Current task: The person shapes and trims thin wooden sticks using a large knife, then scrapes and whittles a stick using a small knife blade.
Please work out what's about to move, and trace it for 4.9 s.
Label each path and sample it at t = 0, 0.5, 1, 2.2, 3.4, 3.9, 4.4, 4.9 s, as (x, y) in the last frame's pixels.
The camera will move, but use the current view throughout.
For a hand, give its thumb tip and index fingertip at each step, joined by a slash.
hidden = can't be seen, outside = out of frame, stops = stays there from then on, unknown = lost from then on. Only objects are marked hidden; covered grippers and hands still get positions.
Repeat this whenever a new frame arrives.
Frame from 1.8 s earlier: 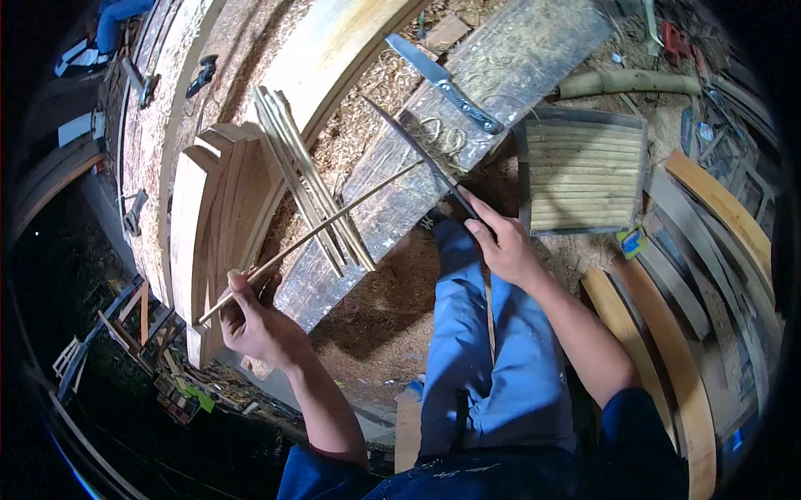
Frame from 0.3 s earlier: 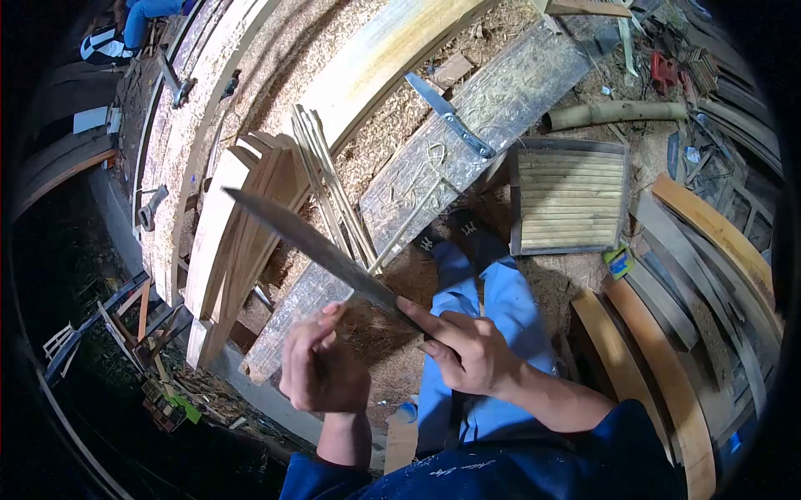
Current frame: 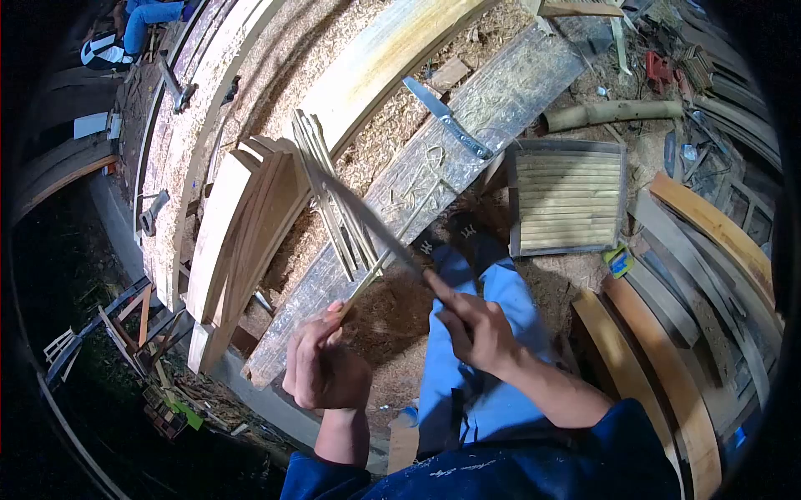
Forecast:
large machete knife with black handle: (390, 241) (369, 248) (357, 264) (439, 206) (435, 179) (360, 258) (369, 247) (435, 181)
thin bamboo stick: (379, 264) (383, 262) (391, 255) (393, 243) (383, 235) (404, 244) (406, 244) (399, 238)
left hand: (327, 324)/(328, 314) (328, 321)/(331, 316) (336, 320)/(330, 303) (334, 320)/(327, 306) (300, 327)/(305, 296) (370, 341)/(357, 319) (343, 347)/(364, 339) (324, 345)/(335, 312)
right hand: (445, 317)/(434, 276) (429, 330)/(419, 289) (429, 333)/(414, 293) (462, 264)/(461, 231) (461, 224)/(457, 198) (451, 313)/(429, 272) (452, 297)/(434, 263) (453, 238)/(449, 208)

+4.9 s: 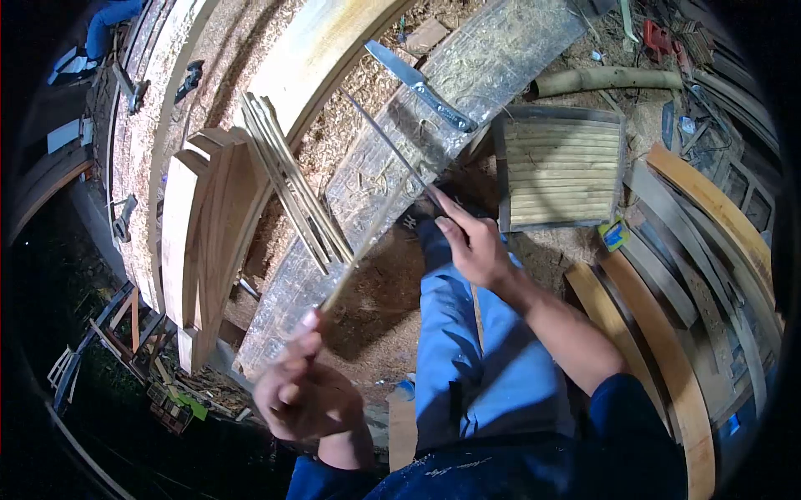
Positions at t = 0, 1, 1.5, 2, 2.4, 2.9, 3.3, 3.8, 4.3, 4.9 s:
large machete knife with black handle: (407, 165) (385, 183) (349, 241) (417, 168) (407, 168) (391, 177) (394, 173) (359, 209) (403, 161) (368, 177)
left hand: (277, 404)/(285, 360) (258, 384)/(271, 346) (274, 374)/(277, 354) (272, 380)/(285, 360) (272, 389)/(284, 358) (278, 394)/(298, 370) (271, 390)/(282, 363) (265, 385)/(275, 357) (257, 377)/(264, 348) (256, 384)/(272, 345)
right hand: (431, 233)/(425, 196) (441, 256)/(430, 221) (424, 300)/(406, 257) (454, 219)/(450, 194) (444, 218)/(439, 192) (434, 224)/(430, 194) (430, 223)/(429, 198) (414, 264)/(407, 229) (433, 211)/(431, 189) (412, 230)/(405, 200)

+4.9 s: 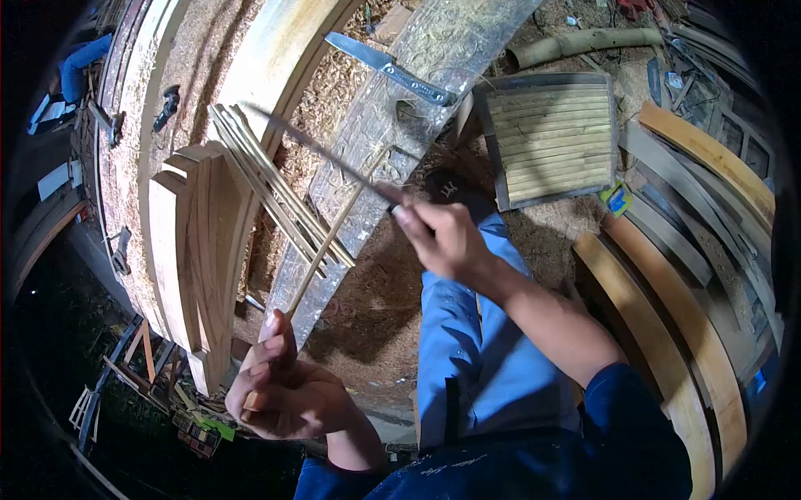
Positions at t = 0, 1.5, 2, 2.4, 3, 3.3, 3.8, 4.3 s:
large machete knife with black handle: (344, 167) (370, 161) (383, 158) (380, 160) (373, 160) (369, 176) (232, 318) (220, 362)
thin bamboo stick: (324, 246) (324, 251) (321, 254) (323, 256) (305, 260) (271, 294) (271, 300) (288, 291)
left hand: (243, 402)/(258, 358) (244, 402)/(248, 375) (237, 401)/(251, 368) (240, 403)/(252, 367) (236, 386)/(241, 358) (230, 389)/(224, 355) (247, 385)/(223, 367) (257, 374)/(245, 373)
right hand: (399, 217)/(387, 186) (416, 192)/(411, 171) (419, 196)/(413, 173) (422, 204)/(414, 179) (423, 211)/(419, 189) (412, 248)/(409, 218) (340, 410)/(308, 363) (349, 430)/(301, 394)

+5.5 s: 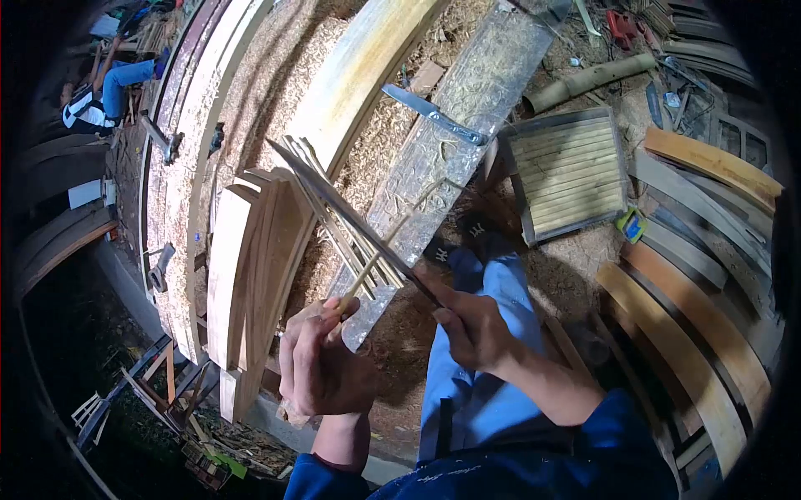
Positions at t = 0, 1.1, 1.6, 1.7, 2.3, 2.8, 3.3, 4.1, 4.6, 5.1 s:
large machete knife with black handle: (376, 240) (407, 210) (431, 187) (425, 192) (445, 185) (622, 200) hidden hidden hidden hidden
thin bamboo stick: (377, 256) (406, 234) (394, 248) (398, 249) (370, 247) (286, 360) hidden hidden hidden hidden
left hand: (327, 323)/(322, 303) (360, 311)/(341, 310) (334, 331)/(323, 317) (339, 335)/(330, 317) (281, 327)/(286, 305) (201, 457)/(199, 435) unknown
right hand: (440, 316)/(423, 279) (451, 283)/(434, 249) (464, 240)/(457, 211) (460, 243)/(455, 213) (475, 231)/(470, 208) (569, 288)/(550, 272) unknown

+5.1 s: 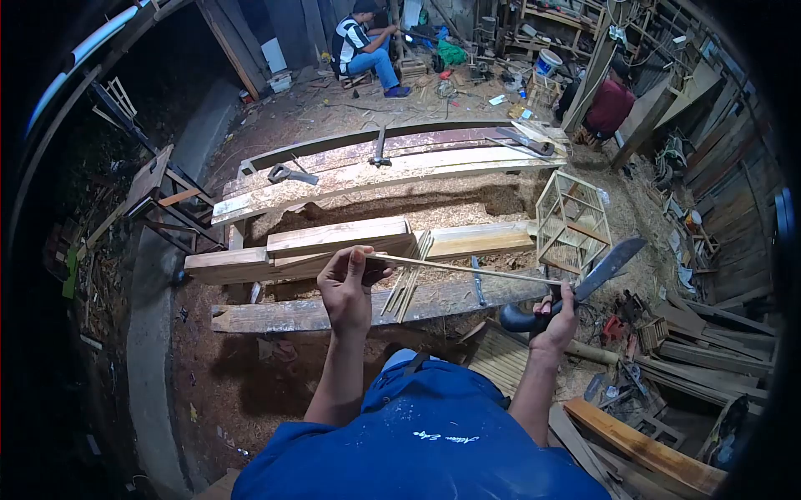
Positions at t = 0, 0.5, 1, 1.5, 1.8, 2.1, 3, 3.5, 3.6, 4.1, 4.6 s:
large machete knife with black handle: (584, 286) (556, 284) (444, 301) (414, 326) (405, 321) (482, 275) (416, 316) (423, 319) (423, 321) (477, 281) (488, 280)
thin bamboo stick: (461, 269) (370, 238) (425, 330) (411, 351) (403, 349) (395, 338) (406, 333) (407, 340) (407, 341) (394, 339) (397, 331)
left hand: (353, 249)/(367, 250) (356, 213)/(369, 207) (434, 321)/(437, 320) (418, 348)/(422, 353) (409, 346)/(412, 349) (413, 325)/(417, 328) (420, 328)/(424, 326) (422, 336)/(427, 333) (422, 338)/(426, 334) (433, 315)/(430, 324) (424, 310)/(429, 317)
right hand: (568, 282)/(563, 287) (550, 298)/(531, 291) (449, 354)/(458, 324) (437, 366)/(435, 337) (434, 358)/(430, 330) (482, 320)/(485, 292) (449, 352)/(443, 322) (455, 355)/(450, 327) (456, 356)/(451, 328) (493, 326)/(499, 298) (478, 326)/(475, 329)

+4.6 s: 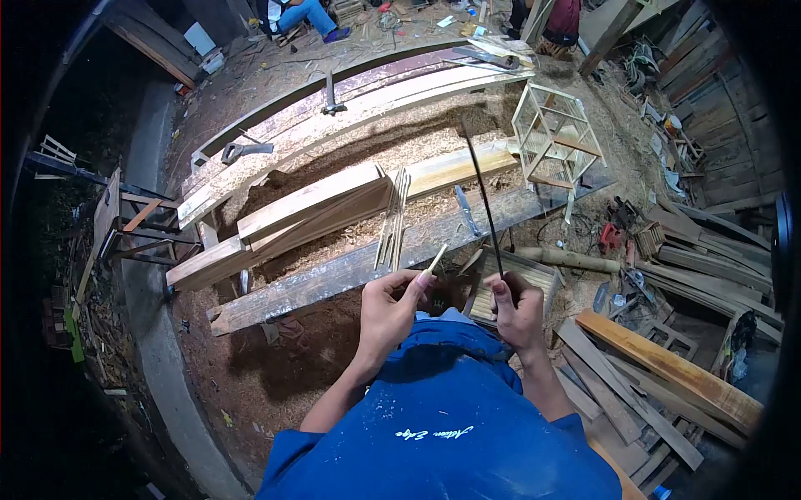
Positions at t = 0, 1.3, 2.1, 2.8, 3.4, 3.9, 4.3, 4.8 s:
large machete knife with black handle: (491, 225) (403, 278) (412, 277) (487, 207) (423, 275) (406, 286) (479, 221) (417, 282)
left hand: (425, 276)/(432, 281) (414, 298)/(419, 293) (415, 292)/(419, 285) (410, 290)/(415, 282) (415, 288)/(420, 289) (404, 299)/(414, 297) (412, 291)/(420, 293) (414, 301)/(422, 298)
right hand: (490, 282)/(485, 283) (443, 315)/(428, 285) (458, 312)/(442, 281) (515, 252)/(509, 218) (465, 301)/(448, 272) (449, 319)/(431, 289) (510, 258)/(504, 222) (461, 311)/(446, 283)

